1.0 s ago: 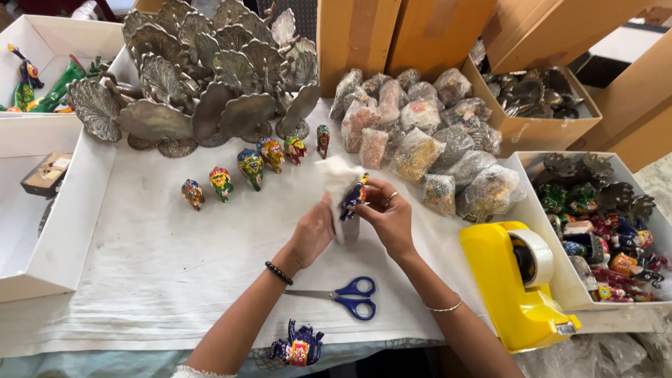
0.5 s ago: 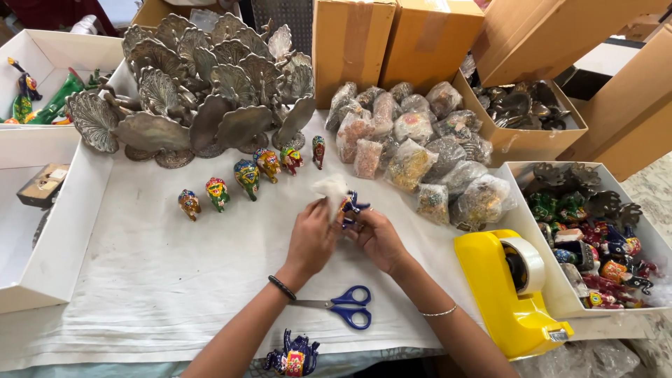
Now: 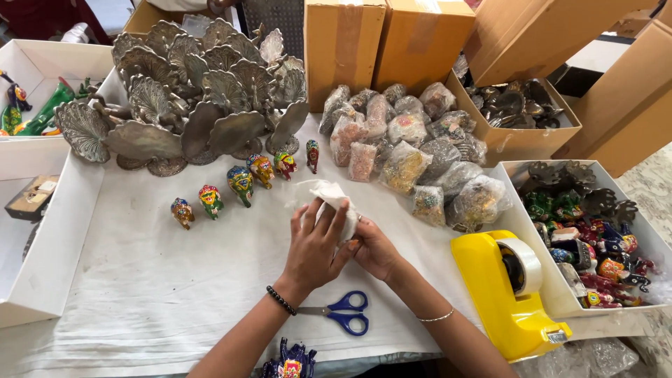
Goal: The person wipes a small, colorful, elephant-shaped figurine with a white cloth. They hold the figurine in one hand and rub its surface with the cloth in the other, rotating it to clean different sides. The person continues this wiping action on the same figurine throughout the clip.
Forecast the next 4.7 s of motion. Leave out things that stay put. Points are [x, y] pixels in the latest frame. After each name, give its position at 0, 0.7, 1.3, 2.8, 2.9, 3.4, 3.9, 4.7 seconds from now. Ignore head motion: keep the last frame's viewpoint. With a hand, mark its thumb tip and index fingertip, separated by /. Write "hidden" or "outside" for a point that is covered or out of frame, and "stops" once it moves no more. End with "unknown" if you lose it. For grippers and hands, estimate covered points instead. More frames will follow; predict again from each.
dark blue elephant figurine: [343, 220] [341, 231] hidden [322, 219] [324, 222] [312, 232] [316, 214] [298, 242]
white cloth: [332, 204] [321, 213] [308, 212] [314, 208] [315, 209] [311, 215] [299, 228] [310, 214]
left hand: [355, 241]/[342, 199] [351, 241]/[339, 216] [339, 229]/[330, 197] [306, 210]/[327, 202] [308, 212]/[329, 206] [286, 203]/[318, 190] [309, 229]/[320, 212] [302, 225]/[322, 222]
right hand: [351, 218]/[341, 215] [343, 223]/[328, 226] [342, 211]/[323, 221] [326, 236]/[321, 222] [326, 235]/[325, 217] [318, 257]/[313, 243] [324, 241]/[318, 233] [313, 271]/[309, 262]

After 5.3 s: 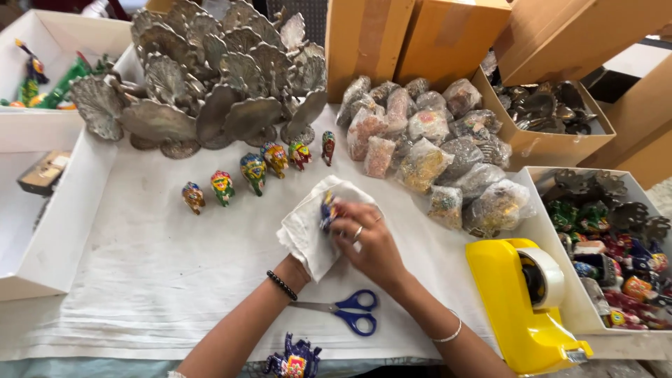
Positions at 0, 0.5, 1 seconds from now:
dark blue elephant figurine: [329, 213] [336, 224] [337, 224]
left hand: [318, 213]/[335, 208] [327, 210]/[345, 205] [356, 231]/[359, 216]
right hand: [333, 243]/[333, 231] [356, 226]/[350, 214] [358, 220]/[351, 211]

